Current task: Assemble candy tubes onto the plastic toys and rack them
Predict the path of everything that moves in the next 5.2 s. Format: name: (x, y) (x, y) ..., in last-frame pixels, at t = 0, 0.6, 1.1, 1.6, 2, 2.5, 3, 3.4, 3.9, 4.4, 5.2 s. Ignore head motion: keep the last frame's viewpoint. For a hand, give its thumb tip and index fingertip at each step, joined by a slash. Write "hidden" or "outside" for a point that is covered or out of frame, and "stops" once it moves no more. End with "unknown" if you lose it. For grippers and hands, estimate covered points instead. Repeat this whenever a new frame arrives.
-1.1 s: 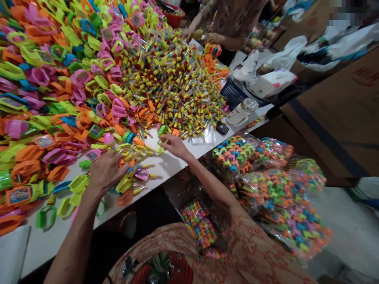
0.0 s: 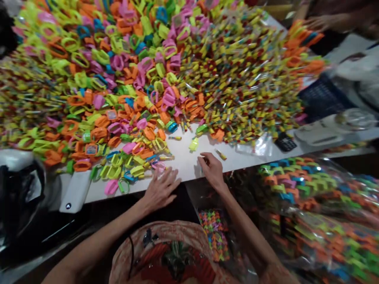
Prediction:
yellow toy watch: (194, 144) (194, 144) (194, 144) (194, 144) (193, 138) (175, 158) (175, 163) (164, 157) hidden hidden hidden
blue toy watch: (172, 126) (172, 126) (172, 126) (172, 126) (172, 126) (172, 126) (172, 126) (172, 126) (176, 122) (173, 143) (170, 161)
yellow candy tube: (221, 155) (221, 155) (221, 155) (197, 150) (205, 145) (182, 152) (181, 161) (171, 155) hidden hidden hidden
yellow candy tube: hidden hidden hidden hidden hidden hidden (181, 150) (181, 150) (186, 147) (186, 142) (177, 154)
left hand: (175, 185)/(179, 173) (150, 157)/(154, 148) (153, 158)/(159, 148) (180, 148)/(184, 147) (194, 137)/(193, 138) (184, 158)/(179, 157) (181, 163)/(181, 156) (167, 158)/(165, 156) (171, 121)/(173, 118) (177, 144)/(176, 142) (172, 158)/(172, 161)
right hand: (199, 153)/(199, 151) (161, 155)/(158, 145) (196, 144)/(195, 144) (197, 152)/(195, 150) (203, 146)/(203, 148) (182, 154)/(179, 156) (180, 155)/(188, 167) (181, 149)/(185, 156) (189, 149)/(187, 147) (182, 145)/(186, 142) (175, 152)/(178, 146)

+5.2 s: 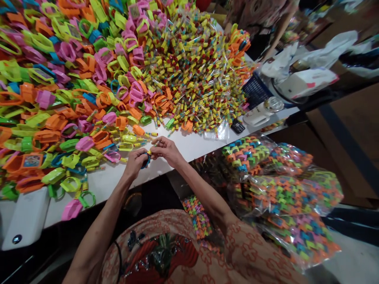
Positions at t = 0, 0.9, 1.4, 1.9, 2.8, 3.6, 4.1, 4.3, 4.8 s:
blue toy watch: (146, 160) hidden hidden hidden hidden (125, 179) stops
green toy watch: hidden (144, 119) (148, 116) (146, 140) (145, 144) (146, 160) (144, 162) (143, 163) hidden
yellow candy tube: hidden hidden (162, 116) (153, 137) (157, 146) (154, 150) (154, 151) (154, 153) (147, 160)
left hand: (149, 157)/(149, 159) (139, 126)/(139, 126) (149, 115)/(146, 117) (147, 140)/(147, 137) (144, 142)/(145, 143) (149, 156)/(149, 158) (149, 159)/(150, 160) (151, 156)/(151, 161) (151, 163)/(144, 167)
right hand: (150, 150)/(153, 144) (154, 133)/(151, 134) (159, 131)/(164, 128) (148, 147)/(153, 140) (142, 150)/(151, 149) (152, 147)/(156, 145) (154, 153)/(154, 149) (154, 154)/(155, 151) (149, 162)/(149, 160)

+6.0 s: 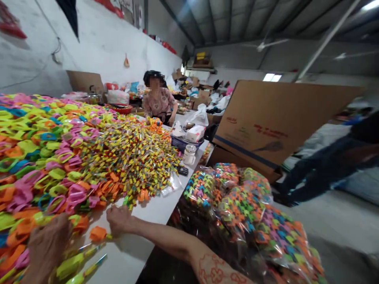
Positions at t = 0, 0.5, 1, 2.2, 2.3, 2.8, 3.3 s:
yellow toy watch: hidden (76, 259) hidden outside outside outside outside
yellow candy tube: hidden hidden hidden (109, 253) (112, 248) (108, 253) (105, 274)
right hand: (111, 229)/(108, 214) (110, 221)/(108, 213) (117, 226)/(115, 221) (109, 255)/(110, 254) (110, 257)/(112, 251) (97, 265)/(107, 258) outside/(106, 274)

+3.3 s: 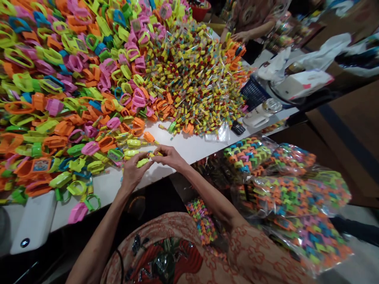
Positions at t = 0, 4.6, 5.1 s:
right hand: (150, 158)/(154, 156) (166, 144)/(164, 141) (171, 141)/(170, 133)

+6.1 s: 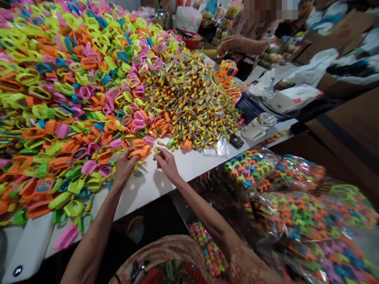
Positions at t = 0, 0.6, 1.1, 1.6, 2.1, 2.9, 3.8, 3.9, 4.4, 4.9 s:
orange toy watch: (137, 153) (135, 174) (133, 182) (134, 188) (138, 187) (138, 191) (126, 191) stops
yellow candy tube: (157, 151) (144, 168) (142, 175) (143, 176) (144, 178) (145, 183) hidden hidden hidden hidden
yellow candy tube: hidden hidden hidden hidden hidden hidden hidden (143, 157) (161, 156) (160, 150)
left hand: (139, 155)/(139, 152) (138, 171)/(135, 168) (144, 178)/(138, 176) (147, 182)/(142, 180) (148, 183)/(144, 181) (148, 186)/(147, 183) (128, 159)/(126, 153) (134, 151)/(134, 149) (137, 142)/(138, 143) (145, 144)/(142, 146)
right hand: (154, 153)/(152, 147) (141, 171)/(140, 169) (141, 175)/(143, 175) (145, 176)/(145, 178) (143, 174)/(152, 184) (143, 181)/(152, 188) (141, 160)/(142, 160) (144, 160)/(144, 160) (161, 160)/(162, 161) (159, 153)/(159, 152)

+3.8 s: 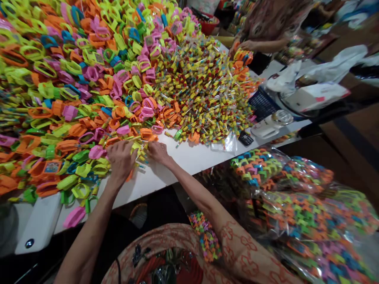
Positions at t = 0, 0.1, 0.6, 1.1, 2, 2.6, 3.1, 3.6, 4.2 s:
orange toy watch: (146, 133) (146, 133) (148, 131) (151, 131) (151, 164) (155, 171) (152, 172) (139, 153) hidden
yellow candy tube: hidden (149, 146) (168, 147) (169, 140) (158, 159) (160, 165) (159, 168) hidden hidden
left hand: (136, 147)/(133, 141) (141, 139)/(141, 137) (145, 130)/(145, 132) (155, 132)/(150, 134) (162, 164)/(155, 165) (165, 174)/(160, 174) (161, 169)/(155, 176) (147, 154)/(143, 151) unknown
right hand: (147, 149)/(148, 149) (150, 150)/(151, 150) (167, 151)/(169, 152) (167, 143)/(167, 142) (157, 158)/(156, 159) (161, 166)/(159, 166) (160, 169)/(158, 170) (163, 147)/(162, 145) (173, 147)/(173, 145)

